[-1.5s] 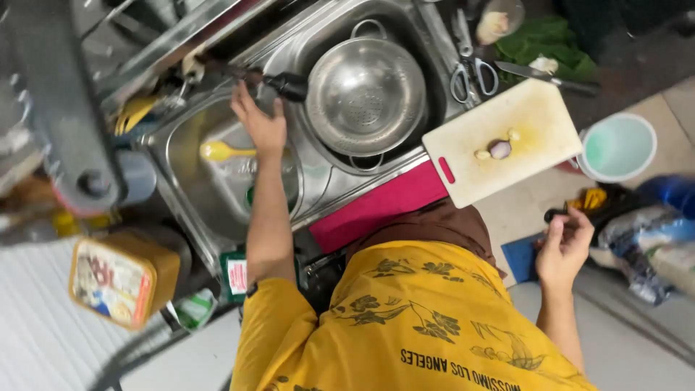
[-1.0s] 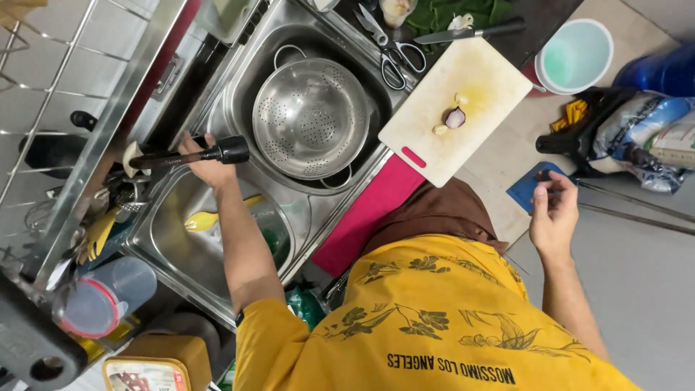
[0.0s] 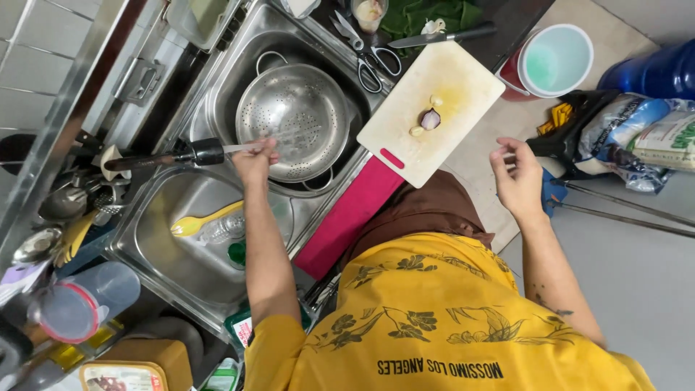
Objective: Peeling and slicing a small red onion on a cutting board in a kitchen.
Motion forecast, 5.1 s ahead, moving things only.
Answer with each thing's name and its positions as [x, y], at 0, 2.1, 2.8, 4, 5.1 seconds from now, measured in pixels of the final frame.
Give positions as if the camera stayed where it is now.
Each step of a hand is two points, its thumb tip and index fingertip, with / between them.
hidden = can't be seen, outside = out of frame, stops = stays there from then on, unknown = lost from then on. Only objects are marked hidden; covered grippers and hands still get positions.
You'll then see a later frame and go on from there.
white bucket lid with red knob: hidden [588, 64] [588, 31] [573, 57] [573, 57]
left hand: [272, 142]/[268, 142] [299, 98]/[298, 101] [311, 113]/[312, 114] [155, 152]/[176, 149] [455, 91]/[439, 82]
right hand: [497, 152]/[500, 142] [592, 51]/[603, 58] [598, 49]/[599, 51] [569, 140]/[578, 129] [470, 38]/[475, 27]

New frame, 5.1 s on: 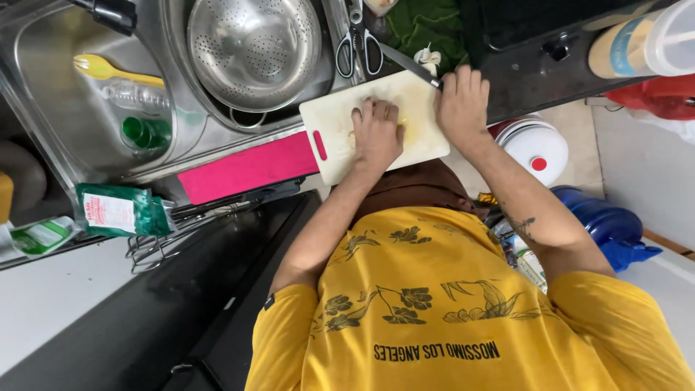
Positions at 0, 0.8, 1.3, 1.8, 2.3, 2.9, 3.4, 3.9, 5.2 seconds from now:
black-handled kitchen knife: [426, 75] [431, 136] [430, 143] [427, 146] [426, 146] [419, 146] [435, 145] [423, 150] [416, 151]
left hand: [399, 127]/[392, 108] [404, 122]/[405, 121] [411, 130]/[414, 123] [410, 129]/[413, 124] [410, 129]/[409, 128] [412, 129]/[409, 127] [413, 125]/[417, 119] [413, 128]/[408, 125] [411, 128]/[403, 125]
right hand: [439, 90]/[449, 84] [441, 154]/[447, 151] [439, 159]/[450, 162] [437, 162]/[446, 162] [429, 164]/[439, 167] [425, 164]/[433, 165] [440, 162]/[449, 169] [428, 165]/[438, 169] [418, 169]/[427, 170]

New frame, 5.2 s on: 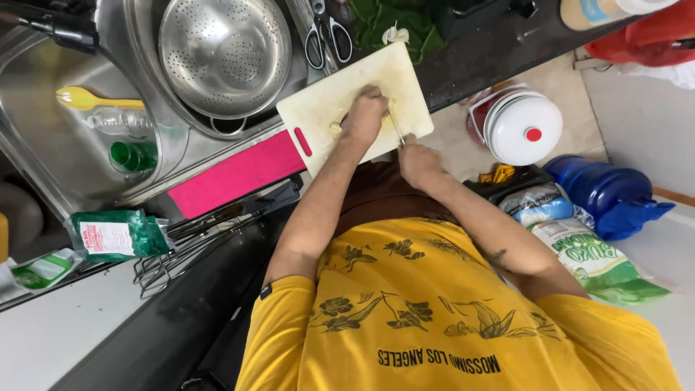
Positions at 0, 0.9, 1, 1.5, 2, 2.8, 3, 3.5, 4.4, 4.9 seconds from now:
black-handled kitchen knife: [399, 135] [397, 137] [398, 136] [397, 132] [404, 133] [402, 136] [403, 132] [395, 138] [388, 142] [387, 142]
peeled garlic clove: [336, 128] [336, 128] [336, 129] [336, 132] [383, 112] [382, 115] stops
left hand: [390, 112]/[383, 111] [385, 113]/[380, 109] [371, 109]/[370, 108] [337, 137]/[336, 123] [383, 113]/[386, 109] [380, 118]/[380, 115] [380, 117]/[379, 114] [380, 118]/[377, 117] stops
right hand: [399, 150]/[410, 150] [398, 151]/[408, 153] [401, 151]/[412, 148] [396, 149]/[408, 150] [407, 146]/[415, 136] [406, 150]/[417, 149] [406, 147]/[416, 145] [399, 153]/[410, 154] [387, 155]/[401, 157] [388, 156]/[401, 156]

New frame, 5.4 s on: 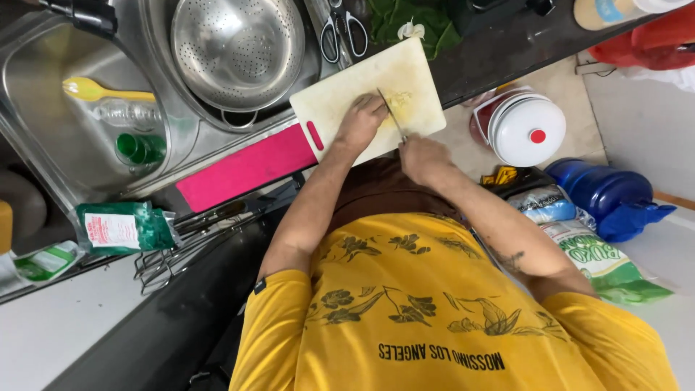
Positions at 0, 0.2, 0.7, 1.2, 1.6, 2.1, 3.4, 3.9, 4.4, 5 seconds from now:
right hand: [400, 150]/[411, 152] [400, 148]/[409, 150] [406, 143]/[422, 145] [415, 146]/[426, 148] [417, 144]/[424, 141] [411, 149]/[418, 144] [405, 154]/[412, 150] [396, 154]/[405, 151] [391, 152]/[401, 149] [390, 154]/[400, 154]

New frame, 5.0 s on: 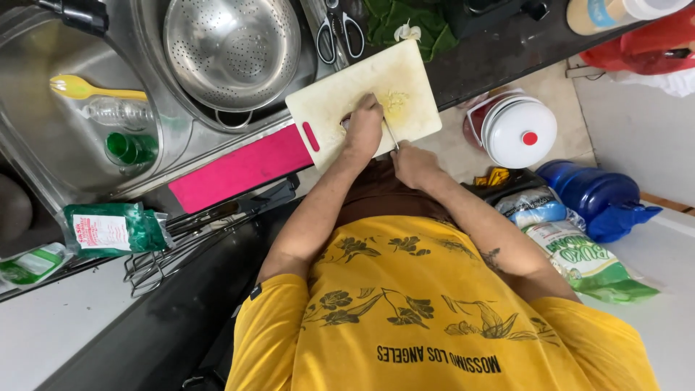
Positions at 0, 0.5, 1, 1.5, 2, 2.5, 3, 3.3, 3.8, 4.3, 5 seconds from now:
black-handled kitchen knife: [394, 141] [426, 122] [411, 127] [441, 128] [437, 129] [446, 136] [434, 130] [414, 133] [383, 140] [381, 142] [379, 145]
left hand: [377, 114]/[377, 112] [381, 98]/[389, 90] [372, 114]/[372, 102] [372, 124]/[402, 97] [381, 142]/[419, 109] [379, 137]/[395, 95] [367, 133]/[353, 107] [363, 134]/[349, 112] [357, 136]/[354, 125] [353, 138]/[352, 127] [348, 136]/[348, 127]
right hand: [392, 153]/[401, 153] [424, 133]/[438, 135] [413, 140]/[426, 143] [447, 149]/[460, 139] [445, 138]/[440, 150] [459, 149]/[457, 147] [446, 148]/[445, 141] [423, 147]/[426, 141] [389, 157]/[397, 152] [386, 159]/[398, 157] [381, 160]/[393, 154]

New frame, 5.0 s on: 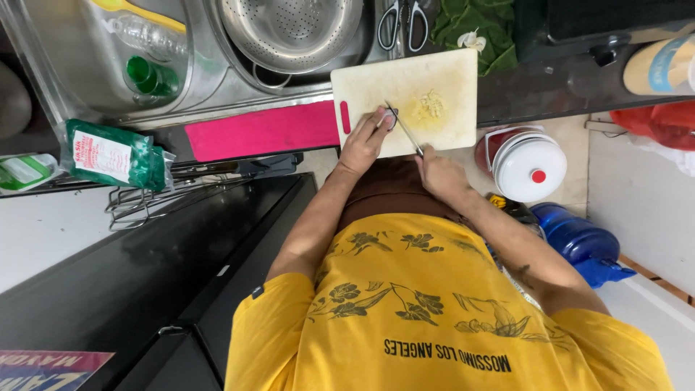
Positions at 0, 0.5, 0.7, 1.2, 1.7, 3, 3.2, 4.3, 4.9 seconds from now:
black-handled kitchen knife: [414, 142] [416, 141] [416, 141] [419, 142] [416, 147] [399, 137] [403, 143] [417, 143] [404, 136]
small red onion: [387, 118] [390, 120] [388, 119] [380, 123] [379, 124] [376, 119] [376, 120] [375, 117] [363, 121]
left hand: [389, 124]/[391, 116] [394, 127]/[388, 106] [394, 128]/[388, 108] [377, 113]/[367, 123] [385, 132]/[382, 117] [383, 129]/[382, 117] [383, 129]/[381, 119] [379, 127]/[368, 103] [356, 116]/[361, 113]
right hand: [412, 157]/[424, 155] [416, 157]/[426, 152] [418, 156]/[427, 154] [417, 157]/[429, 159] [415, 162]/[426, 166] [399, 154]/[412, 157] [402, 160]/[415, 163] [421, 158]/[419, 163] [415, 148]/[404, 133]

